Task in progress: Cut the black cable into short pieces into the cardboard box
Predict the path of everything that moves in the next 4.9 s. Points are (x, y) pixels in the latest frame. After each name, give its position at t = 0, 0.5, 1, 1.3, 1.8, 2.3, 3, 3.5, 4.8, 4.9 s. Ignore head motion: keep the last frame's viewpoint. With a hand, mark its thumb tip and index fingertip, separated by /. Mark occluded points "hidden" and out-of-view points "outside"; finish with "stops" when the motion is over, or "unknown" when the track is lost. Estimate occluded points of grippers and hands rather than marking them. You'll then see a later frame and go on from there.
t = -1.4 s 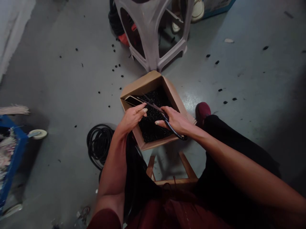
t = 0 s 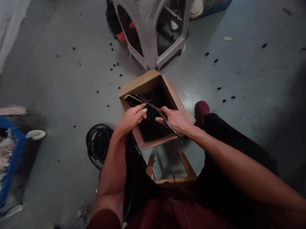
large black-handled scissors: (160, 111) (160, 111) (161, 110) (160, 111) (160, 111) (161, 113) (166, 108) (168, 96) (182, 91) (181, 90)
long black cable: (146, 106) (146, 106) (145, 107) (144, 107) (143, 108) (145, 108) (149, 108) (154, 108) (166, 104) (164, 103)
left hand: (147, 110)/(149, 106) (148, 108)/(149, 115) (147, 108)/(149, 108) (146, 109)/(147, 106) (146, 109)/(146, 108) (146, 111)/(147, 110) (152, 111)/(154, 106) (155, 112)/(158, 108) (165, 109)/(165, 107) (162, 107)/(163, 105)
right hand: (157, 118)/(161, 117) (157, 118)/(161, 115) (157, 118)/(160, 113) (156, 118)/(160, 113) (156, 118)/(161, 116) (157, 118)/(162, 117) (159, 112)/(162, 112) (160, 109)/(163, 101) (170, 96)/(173, 91) (170, 97)/(172, 92)

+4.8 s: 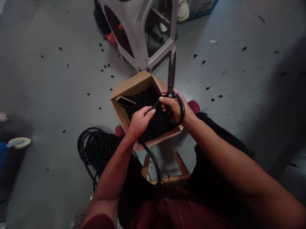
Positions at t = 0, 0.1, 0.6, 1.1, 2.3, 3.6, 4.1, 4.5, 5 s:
large black-handled scissors: (171, 93) (169, 92) (155, 104) (152, 109) (153, 109) (151, 113) (152, 120) (155, 110) (155, 109)
long black cable: (155, 106) (154, 105) (131, 101) (130, 102) (136, 103) (134, 106) (134, 108) (135, 103) (132, 99)
left hand: (155, 110)/(155, 108) (152, 109)/(153, 107) (132, 104)/(133, 99) (131, 104)/(132, 97) (136, 106)/(138, 99) (134, 108)/(137, 103) (134, 112)/(137, 110) (133, 107)/(136, 101) (132, 103)/(137, 104)
right hand: (159, 98)/(163, 93) (159, 99)/(161, 94) (150, 112)/(152, 105) (146, 120)/(150, 110) (147, 119)/(151, 112) (149, 118)/(152, 117) (148, 122)/(153, 123) (149, 113)/(152, 114) (148, 114)/(149, 108)

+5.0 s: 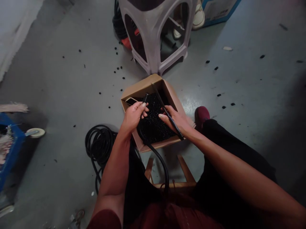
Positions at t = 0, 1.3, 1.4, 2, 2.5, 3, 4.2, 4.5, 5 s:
long black cable: (145, 100) (150, 106) (150, 106) (150, 108) (149, 108) (149, 108) (146, 103) (145, 103) (147, 105)
left hand: (145, 104)/(149, 105) (151, 107)/(151, 103) (151, 108)/(151, 103) (151, 109)/(154, 110) (151, 109)/(153, 114) (150, 110)/(151, 114) (146, 107)/(150, 102) (146, 106)/(148, 104) (149, 108)/(149, 103)
right hand: (159, 116)/(160, 110) (157, 120)/(161, 109) (157, 120)/(161, 109) (158, 119)/(161, 112) (159, 119)/(162, 116) (159, 120)/(163, 118) (160, 117)/(162, 112) (158, 120)/(160, 114) (157, 122)/(160, 119)

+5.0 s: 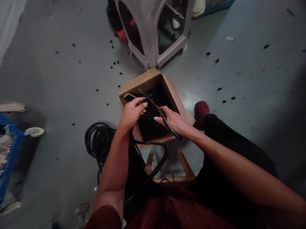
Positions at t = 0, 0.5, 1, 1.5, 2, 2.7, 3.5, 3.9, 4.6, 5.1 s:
large black-handled scissors: (161, 111) (161, 111) (160, 110) (161, 109) (161, 111) (165, 109) (166, 107) (169, 105) (200, 86) (168, 111)
long black cable: (145, 101) (146, 101) (147, 103) (146, 103) (146, 103) (158, 135) (153, 119) (150, 107) (186, 140) (148, 105)
left hand: (146, 104)/(147, 99) (148, 104)/(148, 100) (150, 105)/(150, 101) (150, 105)/(150, 100) (149, 105)/(150, 102) (144, 106)/(148, 106) unknown
right hand: (155, 118)/(159, 115) (156, 118)/(160, 115) (155, 118)/(158, 113) (156, 116)/(159, 113) (158, 116)/(160, 115) (160, 112)/(163, 112) (161, 111)/(164, 111) (161, 104)/(164, 108) (190, 86)/(190, 84) (158, 116)/(162, 111)

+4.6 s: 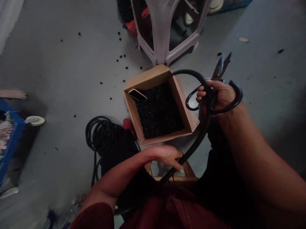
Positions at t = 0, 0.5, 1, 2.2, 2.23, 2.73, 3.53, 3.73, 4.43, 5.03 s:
large black-handled scissors: (216, 84) (179, 108) (165, 125) (194, 87) (194, 87) (189, 92) (183, 97) (174, 104) (172, 106) (173, 107)
long black cable: (198, 139) (161, 100) (142, 109) (181, 99) (181, 99) (174, 102) (157, 86) (154, 85) (160, 90) (161, 91)
left hand: (184, 169)/(180, 159) (146, 95)/(152, 95) (135, 89)/(141, 87) (177, 108)/(179, 111) (178, 109)/(178, 110) (170, 109)/(173, 107) (152, 92)/(153, 89) (149, 90)/(151, 88) (155, 94)/(157, 91) (156, 95)/(159, 92)
right hand: (205, 83)/(206, 81) (168, 112)/(172, 108) (158, 132)/(159, 126) (183, 96)/(186, 87) (183, 96)/(186, 87) (177, 100)/(181, 91) (172, 104)/(175, 98) (165, 112)/(168, 103) (165, 115)/(165, 106) (165, 114)/(165, 106)

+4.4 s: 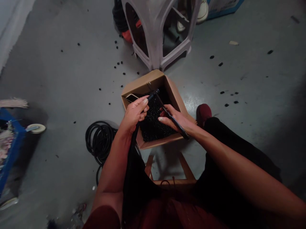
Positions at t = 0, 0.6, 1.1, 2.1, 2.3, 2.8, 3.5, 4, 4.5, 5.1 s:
long black cable: (151, 97) (152, 98) (153, 99) (152, 102) (151, 103) (147, 108) (144, 98) (145, 100) (148, 103) (151, 104)
left hand: (148, 100)/(151, 97) (150, 101)/(153, 98) (151, 103)/(153, 99) (152, 104)/(154, 107) (151, 106)/(153, 109) (147, 111)/(149, 114) (143, 103)/(145, 103) (145, 104)/(148, 101) (148, 105)/(152, 102) (152, 106)/(156, 104)
right hand: (159, 120)/(160, 110) (159, 119)/(159, 110) (159, 118)/(160, 111) (162, 116)/(164, 115) (161, 117)/(164, 116) (160, 120)/(163, 120) (160, 116)/(160, 114) (158, 120)/(158, 114) (158, 120)/(159, 113) (159, 120)/(160, 112)

